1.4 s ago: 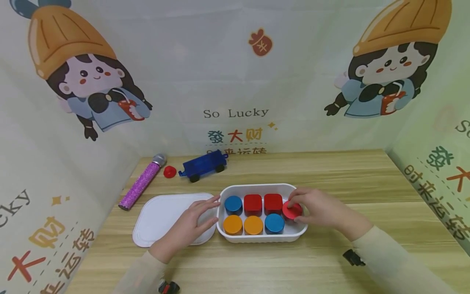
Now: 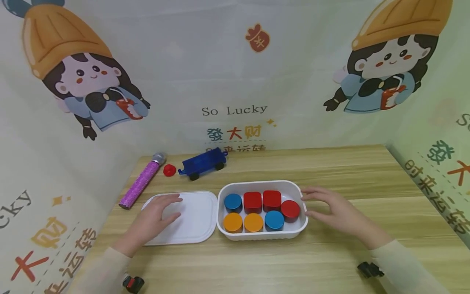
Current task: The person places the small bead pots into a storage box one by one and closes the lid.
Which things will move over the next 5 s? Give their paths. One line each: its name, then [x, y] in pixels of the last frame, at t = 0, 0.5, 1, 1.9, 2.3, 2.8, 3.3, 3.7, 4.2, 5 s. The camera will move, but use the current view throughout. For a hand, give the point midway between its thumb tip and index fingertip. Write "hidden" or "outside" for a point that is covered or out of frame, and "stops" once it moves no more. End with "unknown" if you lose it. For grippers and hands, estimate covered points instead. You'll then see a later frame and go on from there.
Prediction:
white storage box lid: [178, 217] [178, 217] [178, 217] [175, 216] [171, 210] [188, 196] [227, 194] [240, 196] [246, 202] [254, 196]
left hand: [180, 202] [147, 206] [143, 214] [142, 209] [136, 203] [148, 192] [183, 188] [195, 190] [200, 194] [202, 193]
right hand: [292, 203] [293, 206] [292, 205] [292, 205] [292, 205] [292, 204] [292, 204] [291, 203] [285, 197] [293, 192]

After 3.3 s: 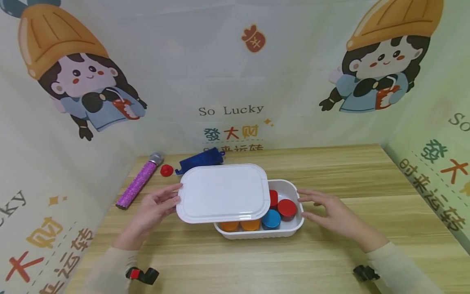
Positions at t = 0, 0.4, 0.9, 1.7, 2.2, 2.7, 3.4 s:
white storage box lid: [223, 193] [237, 195] [242, 201] [251, 195] [254, 188] [258, 199] [259, 206]
left hand: [180, 188] [192, 190] [197, 194] [199, 193] [203, 191] [209, 190] [212, 197]
right hand: [288, 203] [288, 203] [282, 197] [290, 191] [296, 185] [292, 189] [288, 196]

